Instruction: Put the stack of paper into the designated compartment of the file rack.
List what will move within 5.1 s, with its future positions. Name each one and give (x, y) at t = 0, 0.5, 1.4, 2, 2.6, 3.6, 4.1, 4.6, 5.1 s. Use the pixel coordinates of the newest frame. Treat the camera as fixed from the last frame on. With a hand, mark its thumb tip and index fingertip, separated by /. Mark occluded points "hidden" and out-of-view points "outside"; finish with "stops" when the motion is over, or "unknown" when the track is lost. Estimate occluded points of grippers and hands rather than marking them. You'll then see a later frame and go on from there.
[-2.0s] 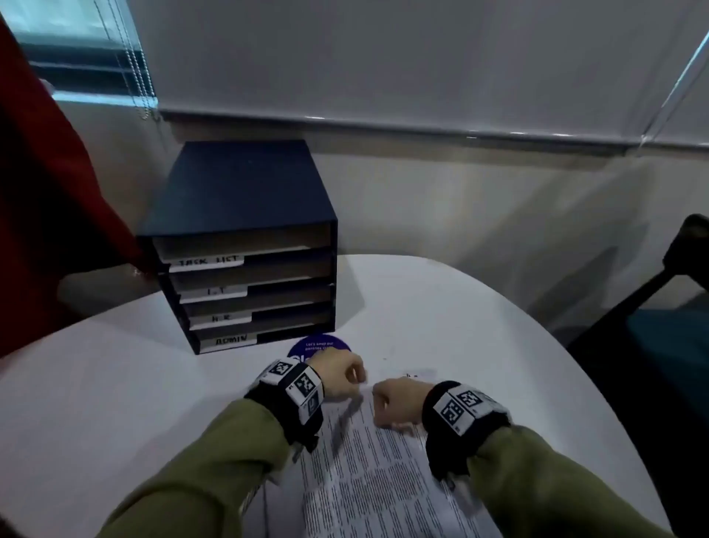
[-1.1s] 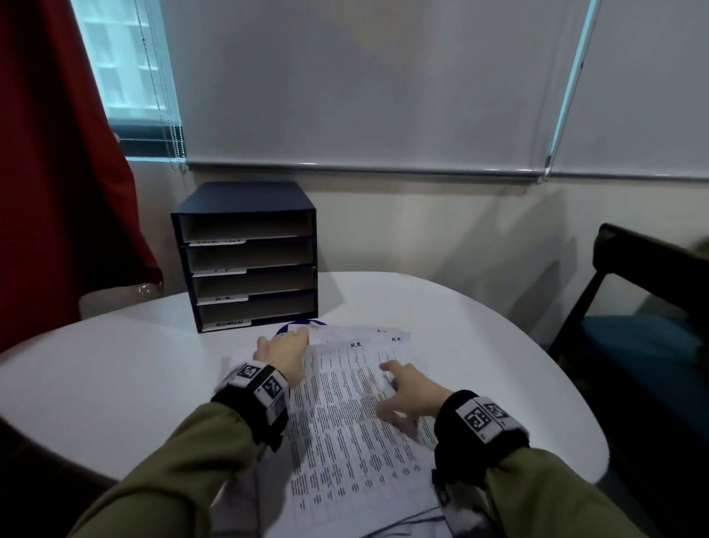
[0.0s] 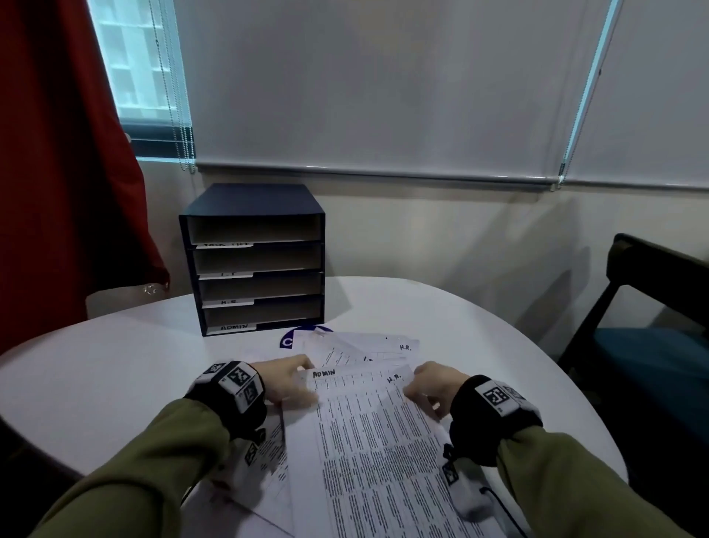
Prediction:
paper stack marked H.R.: (379, 460) (378, 456) (384, 242) (345, 464) (347, 449) (310, 335) (263, 324) (264, 295) (265, 286)
left hand: (317, 396)/(316, 377) (305, 414)/(310, 378) (300, 418)/(297, 409) (297, 368)/(282, 380) (293, 343)/(292, 340) (256, 341)/(252, 320) (212, 339)/(218, 345) (224, 314)/(230, 307) (229, 293)/(237, 293)
right hand: (408, 394)/(409, 389) (410, 341)/(414, 339) (479, 187)/(498, 188) (400, 377)/(393, 368) (391, 374)/(394, 368) (378, 348)/(368, 342) (333, 338)/(333, 327) (315, 304)/(313, 304) (309, 285)/(310, 283)

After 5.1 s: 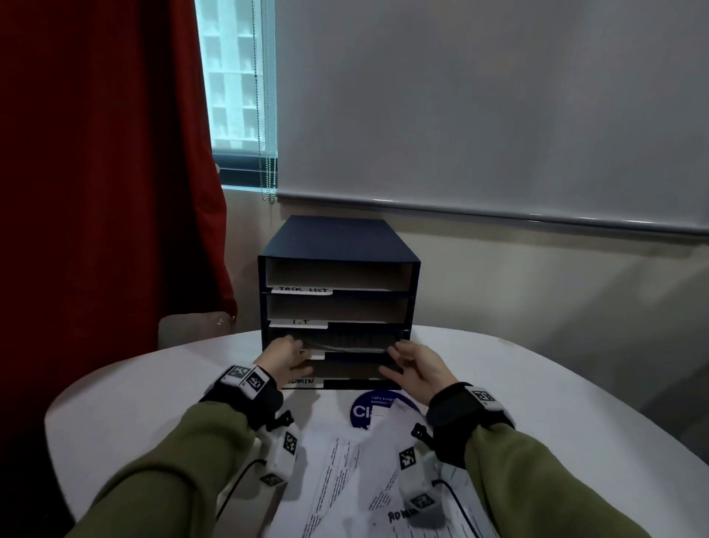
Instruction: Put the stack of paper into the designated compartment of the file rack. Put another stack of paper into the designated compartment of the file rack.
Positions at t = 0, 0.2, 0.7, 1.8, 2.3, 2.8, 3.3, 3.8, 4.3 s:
paper stack marked I.T.: (379, 471) (379, 471) (379, 471) outside outside (439, 517) (444, 438) (489, 360) (468, 456)
paper stack marked Admin: (415, 521) (415, 521) outside (418, 524) stops
left hand: (299, 345)/(307, 345) (317, 367)/(324, 369) (401, 524)/(409, 508) (389, 477)/(384, 477) (388, 513)/(392, 494) (344, 413)/(341, 409) (355, 350)/(369, 355) (383, 287)/(375, 267) (375, 428)/(365, 400)
right hand: (393, 348)/(392, 342) (424, 369)/(413, 369) outside/(537, 523) outside outside (506, 502)/(496, 494) (506, 401)/(511, 407) (565, 265)/(591, 264) (504, 446)/(510, 430)

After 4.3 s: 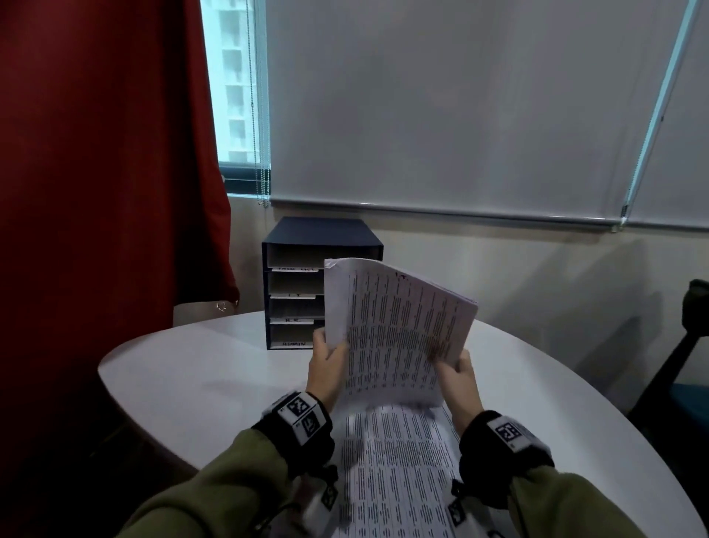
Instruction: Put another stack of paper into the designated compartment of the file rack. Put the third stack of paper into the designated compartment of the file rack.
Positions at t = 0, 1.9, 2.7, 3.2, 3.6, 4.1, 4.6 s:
paper stack marked I.T.: (393, 335) (327, 276) (326, 284) stops
paper stack marked Admin: (397, 466) (397, 466) (398, 471) (408, 473) (406, 470) (400, 400) (406, 347)
left hand: (346, 341)/(340, 327) (287, 292)/(289, 289) (337, 397)/(345, 382) (343, 402)/(350, 398) unknown
right hand: (431, 355)/(437, 347) (366, 294)/(362, 291) (449, 422)/(448, 417) (446, 419)/(453, 417) (442, 416)/(446, 408) (448, 354)/(448, 341) (447, 321)/(450, 317)

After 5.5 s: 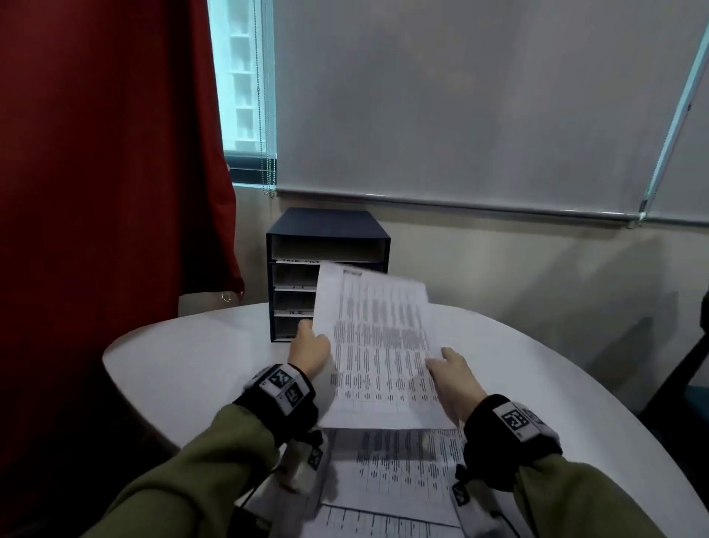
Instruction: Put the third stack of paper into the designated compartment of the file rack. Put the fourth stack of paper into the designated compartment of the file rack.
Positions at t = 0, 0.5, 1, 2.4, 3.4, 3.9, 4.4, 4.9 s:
paper stack marked Admin: (374, 349) (331, 355) (330, 330) stops
second paper stack marked H.R.: (393, 471) (393, 471) (393, 471) (422, 442) (403, 460) (395, 452) (392, 447) (387, 437)
left hand: (318, 339)/(320, 330) (278, 370)/(282, 370) (284, 342)/(286, 339) (368, 354)/(373, 356) (350, 362)/(350, 355) (351, 416)/(350, 385) (338, 391)/(337, 380) (320, 364)/(328, 364)
right hand: (429, 365)/(424, 362) (377, 361)/(376, 366) (376, 338)/(375, 338) (467, 389)/(474, 381) (455, 413)/(454, 404) (464, 379)/(460, 367) (469, 343)/(479, 345) (562, 237)/(574, 241)

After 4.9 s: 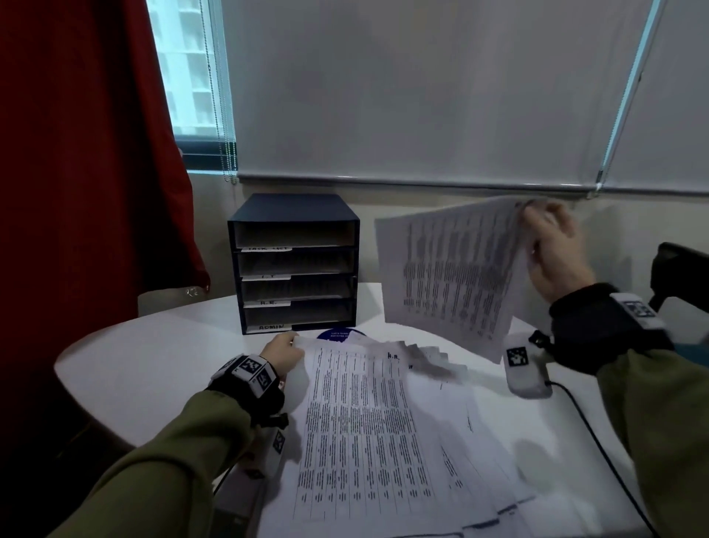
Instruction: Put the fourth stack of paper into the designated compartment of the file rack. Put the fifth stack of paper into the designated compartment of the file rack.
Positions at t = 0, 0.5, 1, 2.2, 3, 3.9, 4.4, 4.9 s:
second paper stack marked H.R.: (360, 422) (389, 434) (376, 348) (309, 333) (305, 328) (305, 287) stops
left hand: (294, 353)/(303, 352) (327, 332)/(321, 346) (319, 278)/(322, 262) (257, 344)/(257, 345) (264, 348)/(273, 348) (268, 292)/(272, 291) (281, 298)/(288, 296) (325, 374)/(337, 367)
right hand: (526, 208)/(538, 210) (437, 366)/(435, 362) (423, 299)/(412, 290) (364, 349)/(360, 351) (359, 339)/(355, 343) (345, 296)/(338, 291) (350, 293)/(345, 292) (441, 393)/(433, 388)

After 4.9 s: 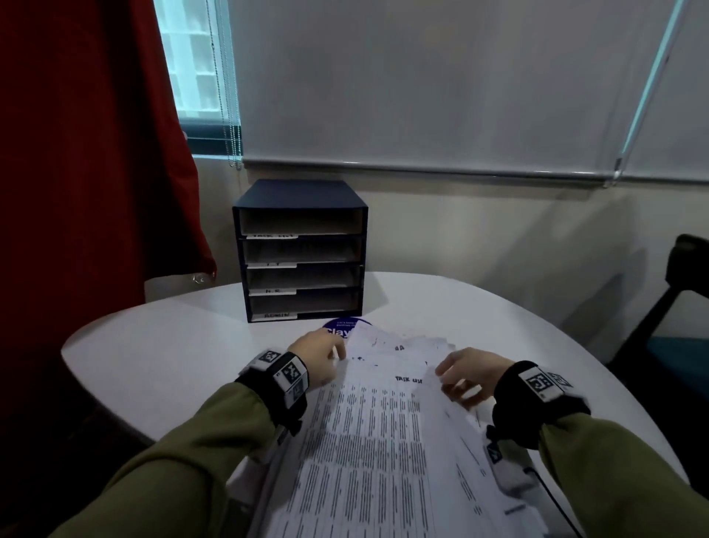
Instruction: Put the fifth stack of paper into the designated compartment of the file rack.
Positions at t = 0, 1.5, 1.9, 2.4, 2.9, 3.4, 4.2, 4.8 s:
second paper stack marked I.T.: (377, 364) (370, 385) (370, 384) (373, 382) (366, 338) (358, 256) (365, 262) (375, 282)
left hand: (331, 365)/(344, 357) (305, 379)/(313, 371) (316, 368)/(327, 368) (309, 356)/(316, 356) (310, 293)/(312, 299) (280, 166)/(286, 162) (307, 220)/(302, 171) (319, 246)/(303, 216)
right hand: (449, 386)/(441, 380) (424, 399)/(419, 388) (421, 393)/(423, 391) (425, 397)/(427, 393) (434, 366)/(435, 369) (429, 214)/(435, 215) (424, 205)/(421, 194) (422, 253)/(421, 243)

